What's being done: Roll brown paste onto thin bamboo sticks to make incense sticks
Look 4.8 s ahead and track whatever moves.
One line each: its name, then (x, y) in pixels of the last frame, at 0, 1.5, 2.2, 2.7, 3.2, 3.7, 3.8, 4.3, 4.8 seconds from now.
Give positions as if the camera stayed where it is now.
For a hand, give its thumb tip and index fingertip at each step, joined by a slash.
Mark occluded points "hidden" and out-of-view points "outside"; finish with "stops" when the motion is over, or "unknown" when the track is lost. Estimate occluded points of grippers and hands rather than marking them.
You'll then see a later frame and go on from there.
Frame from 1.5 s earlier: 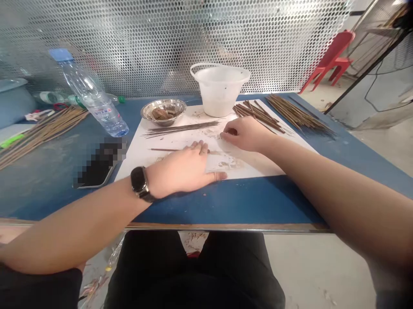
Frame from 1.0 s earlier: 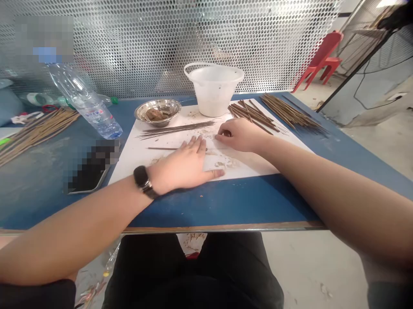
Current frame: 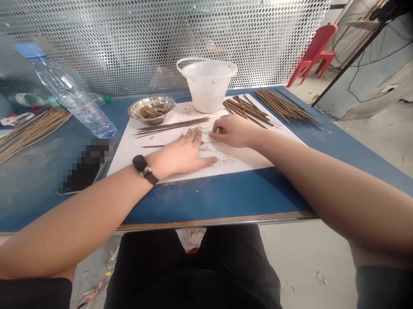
thin bamboo stick coated in brown paste: (177, 145) (180, 148) (179, 154) (181, 155) stops
left hand: (218, 160)/(201, 132) (225, 164)/(206, 135) (229, 179)/(208, 142) (229, 182)/(210, 145) (231, 183)/(210, 145) (227, 184)/(207, 147) (229, 186)/(208, 149) stops

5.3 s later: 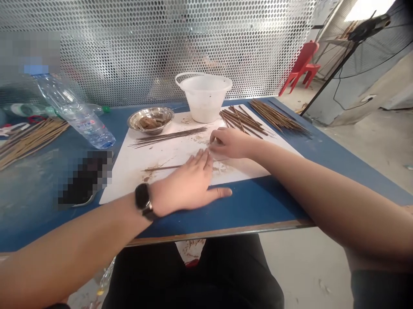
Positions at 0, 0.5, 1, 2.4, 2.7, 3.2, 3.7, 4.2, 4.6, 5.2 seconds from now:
thin bamboo stick coated in brown paste: (181, 167) (181, 168) (190, 162) (173, 158) (173, 160) (175, 159) (175, 159) (178, 163) (178, 162) (178, 167)
right hand: (211, 147)/(212, 146) (211, 148)/(212, 146) (216, 160)/(218, 159) (149, 177)/(170, 149) (151, 181)/(173, 152) (153, 181)/(175, 151) (154, 182)/(176, 151) (155, 187)/(178, 154) (155, 188)/(179, 154) (152, 199)/(179, 162)

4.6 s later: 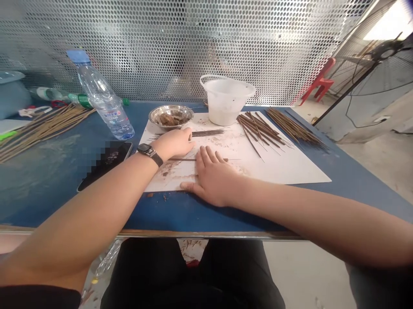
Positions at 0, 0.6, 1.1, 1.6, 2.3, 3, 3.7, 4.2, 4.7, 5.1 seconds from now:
right hand: (175, 182)/(196, 151) (173, 192)/(196, 160) (178, 181)/(201, 152) (179, 179)/(202, 150) (186, 165)/(204, 143) (185, 172)/(205, 148) (185, 180)/(203, 153) (183, 183)/(202, 154) (175, 186)/(194, 155) (176, 182)/(194, 152)

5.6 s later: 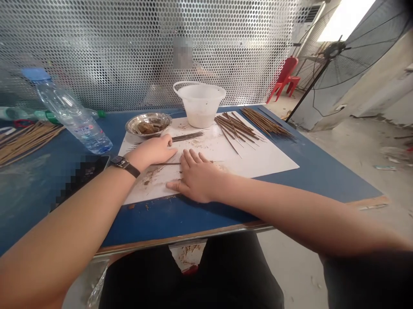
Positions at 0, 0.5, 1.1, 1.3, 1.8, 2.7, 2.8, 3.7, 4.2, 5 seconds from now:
thin bamboo stick coated in brown paste: (181, 163) (182, 164) (184, 161) (183, 158) (184, 160) (185, 160) (185, 160) (166, 161) (166, 171) (170, 163)
left hand: (177, 151)/(170, 146) (177, 151)/(170, 146) (178, 151)/(170, 146) (177, 151)/(170, 146) (177, 150)/(169, 146) (178, 145)/(171, 146) (179, 142)/(174, 145) (204, 168)/(188, 147) (211, 187)/(190, 160) (215, 169)/(194, 148)
right hand: (163, 182)/(180, 155) (164, 182)/(182, 155) (168, 174)/(186, 150) (170, 170)/(186, 147) (174, 171)/(189, 149) (192, 152)/(195, 135) (210, 155)/(210, 148) (207, 147)/(218, 150) (207, 149)/(216, 150) (207, 150)/(214, 150)

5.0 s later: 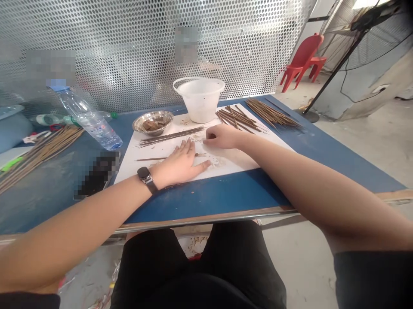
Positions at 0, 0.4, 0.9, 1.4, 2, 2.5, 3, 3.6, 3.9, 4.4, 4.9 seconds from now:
thin bamboo stick coated in brown paste: (170, 157) (171, 159) (171, 161) (171, 163) (173, 164) (172, 167) (172, 167) (173, 167) (176, 159) (178, 156) (178, 160)
left hand: (211, 162)/(194, 143) (213, 166)/(195, 145) (215, 175)/(196, 149) (219, 176)/(197, 151) (222, 178)/(201, 153) (224, 187)/(203, 158) (210, 195)/(193, 162) (214, 194)/(198, 160) (217, 173)/(202, 146) (220, 167)/(204, 143) (223, 172)/(206, 148)

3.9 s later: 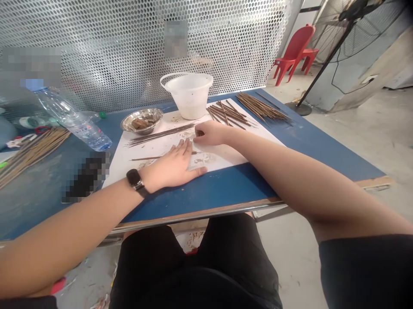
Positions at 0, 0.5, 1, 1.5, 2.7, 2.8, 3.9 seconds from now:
left hand: (206, 169)/(192, 143) (209, 163)/(194, 139) (212, 167)/(196, 144) (218, 169)/(198, 145) (165, 131)/(152, 138) (164, 131)/(153, 137) (168, 141)/(165, 139)

